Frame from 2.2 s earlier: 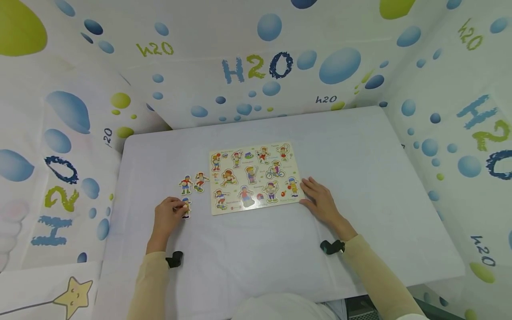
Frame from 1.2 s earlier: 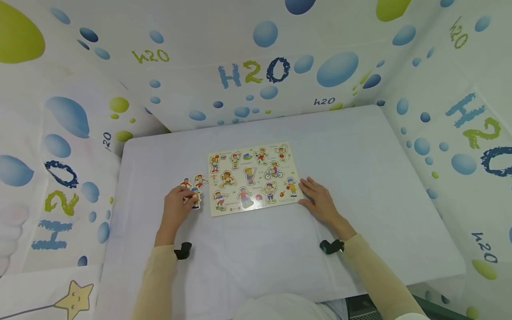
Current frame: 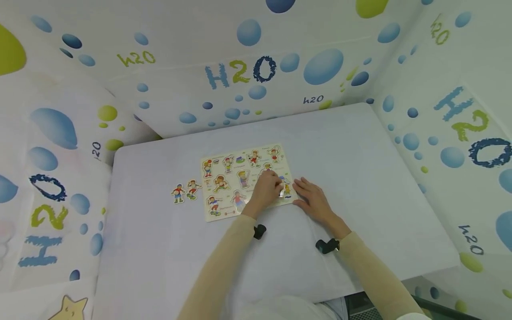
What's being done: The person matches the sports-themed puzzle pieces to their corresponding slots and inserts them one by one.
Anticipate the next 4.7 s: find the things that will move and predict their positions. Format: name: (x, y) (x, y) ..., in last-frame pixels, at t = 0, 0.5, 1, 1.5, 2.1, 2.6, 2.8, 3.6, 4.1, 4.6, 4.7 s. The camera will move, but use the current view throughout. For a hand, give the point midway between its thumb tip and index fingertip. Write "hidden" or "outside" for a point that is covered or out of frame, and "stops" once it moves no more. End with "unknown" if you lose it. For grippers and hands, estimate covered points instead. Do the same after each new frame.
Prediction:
left hand: (276, 185) (283, 185) (282, 187) (281, 187) (281, 188) (270, 182) (249, 179) (169, 195) stops

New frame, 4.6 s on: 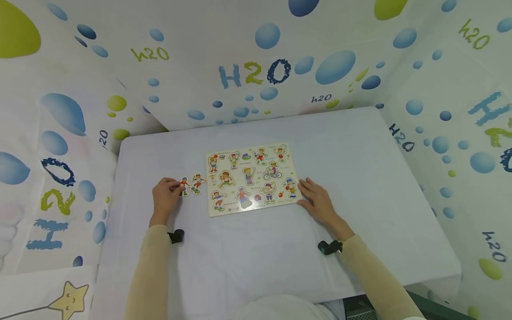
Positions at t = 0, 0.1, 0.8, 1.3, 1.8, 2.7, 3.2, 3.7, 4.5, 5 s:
puzzle piece of skater in red shirt and blue trousers: (184, 186) (184, 186) (183, 187) (202, 184) (234, 188) (244, 195) stops
left hand: (176, 186) (176, 186) (174, 186) (195, 183) (227, 188) (238, 195) (238, 196) (237, 195) (237, 197) (234, 194)

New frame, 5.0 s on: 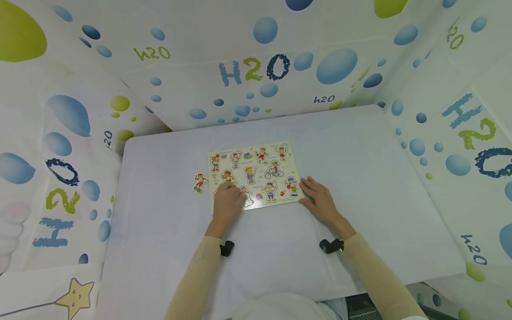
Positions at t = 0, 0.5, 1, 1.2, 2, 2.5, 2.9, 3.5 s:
puzzle piece of child on green skateboard: (199, 183) (199, 183) (199, 183) (199, 183) (199, 183) (198, 181) (208, 188) (220, 200)
left hand: (236, 193) (198, 177) (195, 178) (196, 178) (196, 178) (195, 176) (204, 182) (217, 194)

